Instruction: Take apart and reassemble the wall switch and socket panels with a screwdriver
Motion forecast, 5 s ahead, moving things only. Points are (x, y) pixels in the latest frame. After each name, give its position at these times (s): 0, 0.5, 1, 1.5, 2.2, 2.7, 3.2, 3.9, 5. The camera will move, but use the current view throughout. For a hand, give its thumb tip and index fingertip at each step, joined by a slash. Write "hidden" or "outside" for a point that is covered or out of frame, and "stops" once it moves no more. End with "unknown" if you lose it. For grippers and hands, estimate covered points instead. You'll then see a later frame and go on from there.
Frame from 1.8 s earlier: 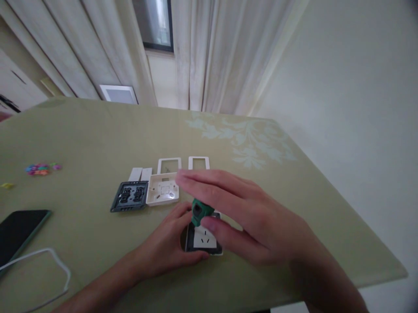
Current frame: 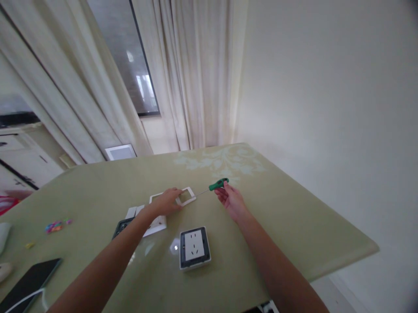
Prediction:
green-handled screwdriver: (216, 185) (221, 195) (218, 198) (218, 198) (221, 197) (221, 197) (221, 197) (221, 198) (198, 168)
wall socket with back box: (195, 248) (195, 248) (195, 248) (195, 248) (195, 248) (195, 248) (195, 248) (195, 248) (194, 233)
left hand: (180, 206)/(185, 194) (174, 207)/(177, 198) (183, 203)/(186, 194) (185, 188)/(187, 190) (198, 237)/(208, 237) (205, 244)/(212, 244) (207, 240)/(208, 244) (207, 240)/(210, 241) (203, 245)/(200, 215)
right hand: (221, 179)/(221, 184) (213, 190)/(211, 190) (215, 189)/(212, 189) (215, 186)/(212, 187) (217, 185)/(213, 186) (219, 184)/(215, 185) (219, 184)/(215, 186) (217, 185)/(213, 186) (192, 160)/(201, 149)

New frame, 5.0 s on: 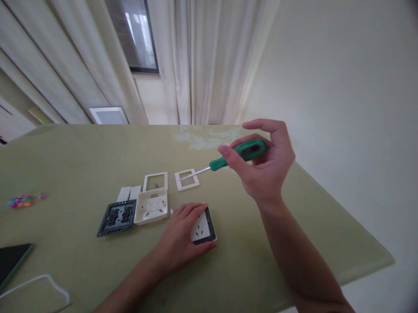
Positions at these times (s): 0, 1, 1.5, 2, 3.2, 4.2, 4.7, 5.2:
green-handled screwdriver: (232, 157) (213, 182) (215, 188) (212, 199) (214, 190) (216, 190) (213, 191) (218, 189)
left hand: (211, 239)/(208, 206) (208, 237)/(206, 206) (206, 232)/(204, 205) (206, 227)/(204, 205) stops
right hand: (224, 144)/(243, 127) (199, 175)/(203, 179) (206, 194)/(199, 184) (203, 201)/(195, 192) (205, 194)/(191, 178) (204, 188)/(199, 182) (202, 195)/(198, 183) (206, 194)/(202, 180)

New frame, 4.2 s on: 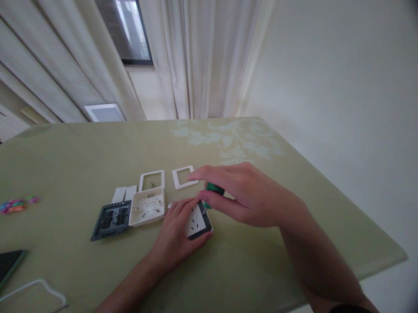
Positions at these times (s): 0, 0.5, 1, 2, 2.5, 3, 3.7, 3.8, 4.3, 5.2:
green-handled screwdriver: (213, 191) (209, 192) (215, 190) (210, 187) (211, 192) (209, 195) (209, 166) (200, 176) (212, 178) (244, 195)
wall socket with back box: (198, 221) (197, 221) (197, 220) (197, 219) (197, 219) (197, 218) (213, 234) (215, 237) (212, 221) (213, 220)
white square cover frame: (185, 177) (185, 177) (185, 177) (185, 177) (185, 177) (185, 177) (185, 177) (184, 178) (206, 171) (214, 218)
left hand: (204, 228)/(201, 201) (204, 228)/(201, 204) (204, 228)/(201, 200) (205, 227)/(200, 199) (205, 227)/(200, 198) (205, 226)/(201, 199) (219, 260)/(215, 209) (217, 268)/(218, 213) (212, 241)/(211, 203) (209, 237)/(211, 206)
right hand: (198, 190)/(194, 182) (196, 198)/(193, 183) (201, 196)/(197, 179) (199, 197)/(193, 172) (207, 200)/(189, 178) (206, 206)/(192, 189) (202, 170)/(198, 164) (196, 179)/(191, 172) (210, 185)/(210, 183) (232, 193)/(231, 191)

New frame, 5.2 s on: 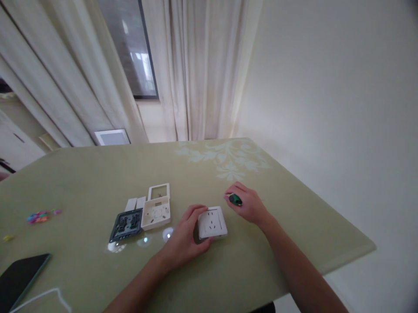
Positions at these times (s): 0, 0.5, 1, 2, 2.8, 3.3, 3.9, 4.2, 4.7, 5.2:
green-handled screwdriver: (236, 200) (238, 199) (241, 197) (219, 221) (220, 217) (220, 218) (215, 229) (213, 235) (219, 236) (233, 220)
wall socket with back box: (212, 223) (228, 215) (253, 188) stops
white square cover frame: (212, 222) (230, 214) (254, 185) stops
white switch back box: (156, 213) (156, 213) (156, 213) (187, 237) (187, 238) (187, 235) (187, 237) (191, 232) (192, 236) (194, 236)
dark grey switch module: (127, 225) (127, 225) (127, 225) (127, 225) (182, 233) (186, 233) (187, 234) (190, 229) (193, 232) (193, 232)
left hand: (209, 239)/(210, 211) (226, 224)/(224, 205) (252, 204)/(248, 187) (186, 218)/(180, 213) (182, 247)/(189, 215) (192, 254)/(193, 223) (178, 252)/(189, 222) (184, 248)/(191, 218) (190, 237)/(190, 210) (158, 198)/(159, 192)
right hand: (226, 198)/(225, 198) (238, 194)/(231, 193) (238, 192)/(234, 192) (210, 216)/(207, 222) (222, 217)/(209, 216) (218, 215)/(210, 217) (210, 226)/(200, 228) (208, 234)/(198, 233) (203, 245)/(203, 229) (216, 230)/(220, 211)

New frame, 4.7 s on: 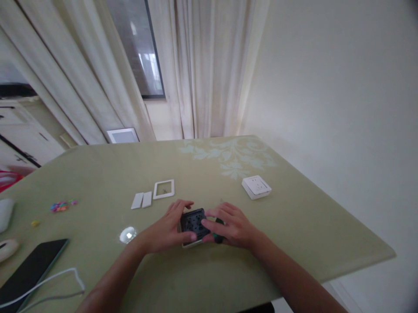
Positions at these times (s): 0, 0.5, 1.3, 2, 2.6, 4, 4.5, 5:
green-handled screwdriver: (220, 231) (234, 216) (236, 219) (221, 229) (221, 228) (229, 230) stops
small metal screw: hidden hidden hidden hidden hidden (184, 216) (189, 220) (190, 224)
left hand: (193, 230)/(193, 205) (164, 193)/(164, 188) (180, 202)/(181, 202) (183, 231)/(179, 236) (185, 231)/(181, 236) (183, 218)/(187, 218) (187, 219)/(190, 220) (188, 222)/(188, 226)
right hand: (204, 239)/(204, 223) (217, 224)/(221, 207) (217, 225)/(222, 210) (220, 221)/(211, 220) (215, 220)/(211, 220) (213, 240)/(209, 220) (214, 234)/(209, 218) (214, 233)/(210, 218)

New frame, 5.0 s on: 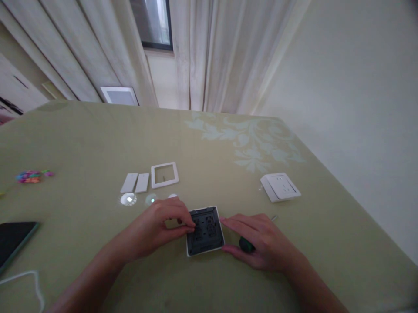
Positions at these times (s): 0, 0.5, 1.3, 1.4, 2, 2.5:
small metal screw: (194, 229) (193, 236) (190, 234) (190, 236) (191, 230) (191, 233)
left hand: (192, 227)/(192, 231) (193, 238)/(190, 240) (193, 254)/(208, 214) (193, 257)/(207, 217) (195, 254)/(205, 215) (195, 258)/(206, 217)
right hand: (226, 249)/(221, 223) (226, 248)/(221, 223) (226, 244)/(221, 220) (225, 244)/(221, 220) (228, 240)/(224, 217) (229, 237)/(224, 216)

